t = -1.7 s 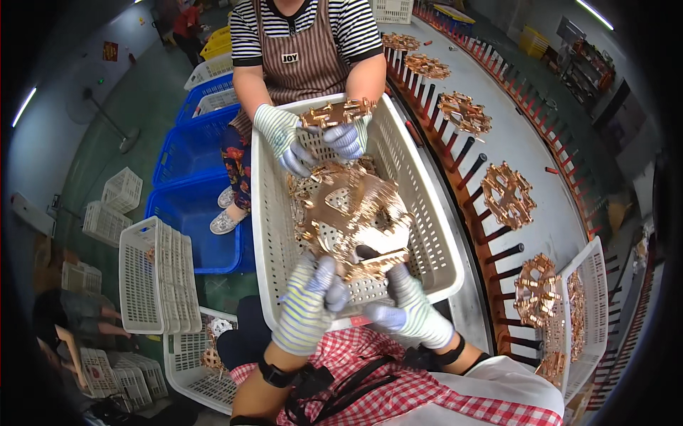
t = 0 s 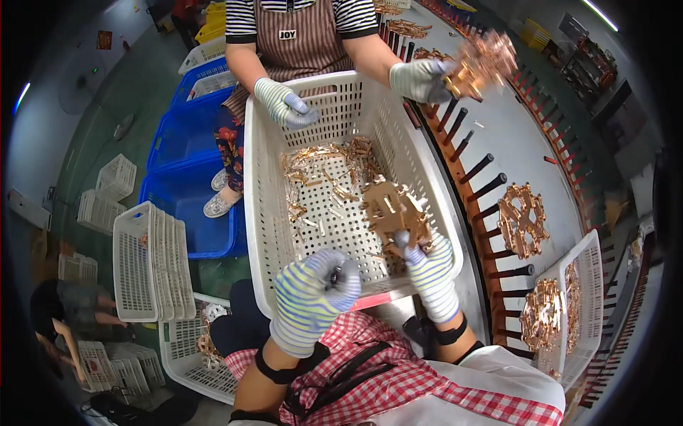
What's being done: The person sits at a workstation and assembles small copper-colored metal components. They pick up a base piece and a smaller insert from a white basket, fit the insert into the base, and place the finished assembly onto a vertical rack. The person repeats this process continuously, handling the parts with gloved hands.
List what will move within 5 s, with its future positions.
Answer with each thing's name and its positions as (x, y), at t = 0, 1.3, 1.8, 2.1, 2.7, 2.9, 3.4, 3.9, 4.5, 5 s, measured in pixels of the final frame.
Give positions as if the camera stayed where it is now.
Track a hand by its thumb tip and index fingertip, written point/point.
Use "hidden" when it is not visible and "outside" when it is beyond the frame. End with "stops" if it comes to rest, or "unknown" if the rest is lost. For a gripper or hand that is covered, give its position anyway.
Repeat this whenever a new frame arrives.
round copper-colored clip holder disc: (397, 216) (431, 381) (306, 418) (225, 416) hidden hidden hidden hidden hidden hidden
round copper-colored clip holder disc: hidden (532, 412) (532, 412) (528, 386) outside outside outside hidden hidden hidden
left hand: (346, 253)/(337, 252) outside outside/(276, 425) (225, 425)/(216, 418) outside outside outside outside outside unknown
right hand: (395, 242)/(393, 232) (418, 404)/(416, 392) outside/(496, 391) (526, 392)/(528, 376) outside outside outside outside outside outside

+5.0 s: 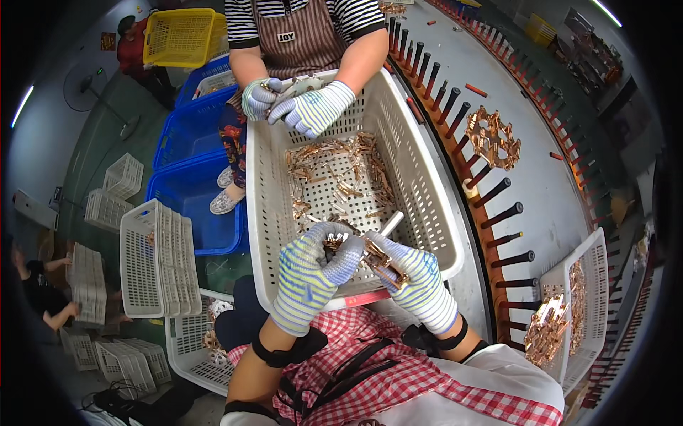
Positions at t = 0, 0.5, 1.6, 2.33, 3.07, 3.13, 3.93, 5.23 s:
round copper-colored clip holder disc: (368, 257) (400, 300) outside outside hidden hidden outside hidden
left hand: (356, 247)/(346, 237) (340, 314)/(317, 282) outside outside outside outside outside unknown
right hand: (377, 267)/(373, 236) (403, 311)/(405, 286) outside outside outside outside unknown

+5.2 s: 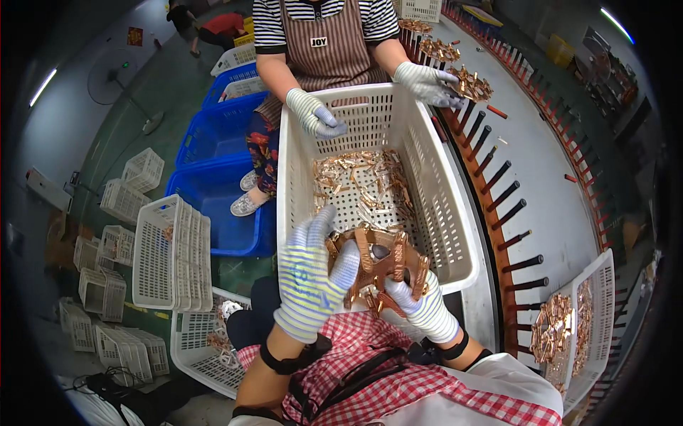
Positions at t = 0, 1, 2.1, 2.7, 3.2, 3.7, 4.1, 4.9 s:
round copper-colored clip holder disc: (376, 268) (388, 401) outside hidden hidden hidden hidden hidden
left hand: (353, 244)/(332, 214) (370, 388)/(362, 380) outside unknown
right hand: (383, 283)/(384, 261) (400, 404)/(399, 390) outside outside unknown

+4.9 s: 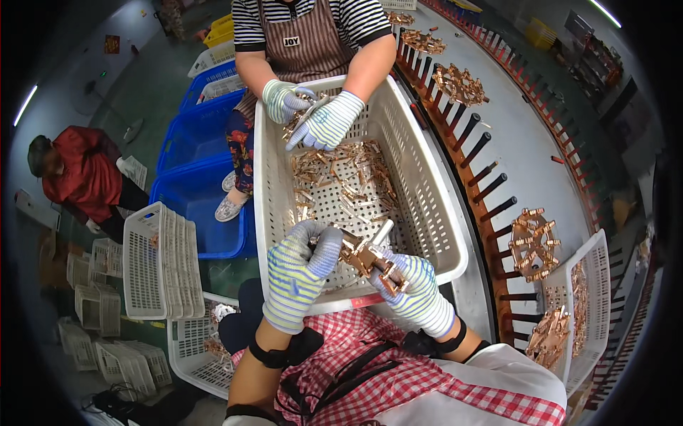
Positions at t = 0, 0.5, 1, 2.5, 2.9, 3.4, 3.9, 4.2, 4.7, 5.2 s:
round copper-colored clip holder disc: (365, 259) (399, 324) outside outside hidden hidden hidden hidden hidden hidden
round copper-colored clip holder disc: hidden hidden hidden outside outside outside (574, 387) outside outside outside
left hand: (339, 233)/(329, 237) (341, 319)/(337, 322) (374, 391)/(367, 389) outside outside/(195, 422) outside outside outside unknown
right hand: (374, 278)/(365, 249) (404, 316)/(401, 309) (392, 383)/(388, 367) (558, 391)/(554, 378) (553, 374)/(552, 360) (533, 425)/(532, 399) unknown

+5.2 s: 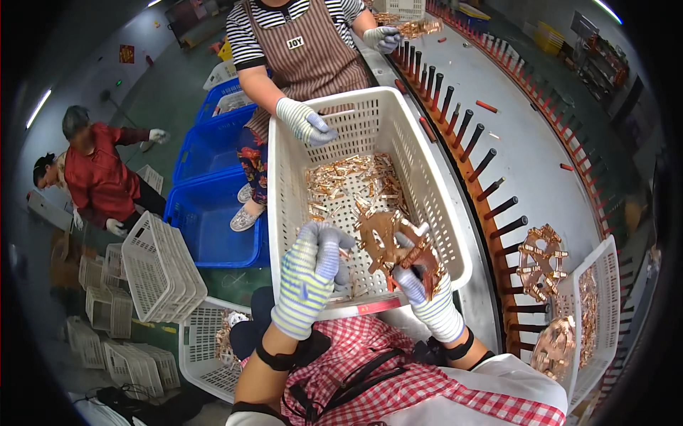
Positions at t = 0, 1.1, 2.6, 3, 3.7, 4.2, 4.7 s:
round copper-colored clip holder disc: (399, 247) (422, 330) (394, 350) (389, 351) (394, 338) (405, 355) (417, 399)
left hand: (337, 237)/(342, 243) (383, 359)/(372, 348) (338, 369)/(317, 363) (340, 369)/(320, 363) (346, 358)/(324, 358) (345, 377)/(335, 368) outside/(407, 424)
right hand: (395, 272)/(393, 251) (424, 337)/(424, 320) (412, 392)/(411, 372) (412, 400)/(409, 384) (404, 391)/(403, 372) (418, 394)/(416, 384) outside/(424, 415)

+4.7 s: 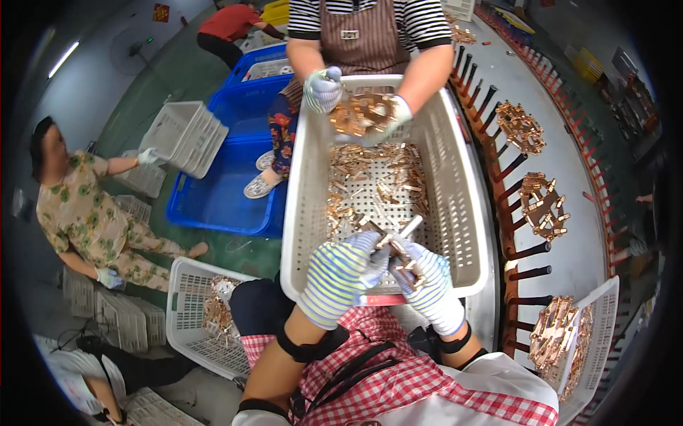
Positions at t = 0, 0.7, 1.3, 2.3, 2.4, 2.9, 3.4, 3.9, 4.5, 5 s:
round copper-colored clip holder disc: (391, 251) (405, 317) (379, 405) outside outside outside outside outside outside outside
left hand: (385, 253)/(374, 237) (346, 314)/(339, 294) (349, 387)/(358, 388) outside outside outside outside outside outside outside
right hand: (394, 270)/(392, 236) (414, 335)/(413, 332) (379, 411)/(396, 394) outside outside outside outside outside outside outside

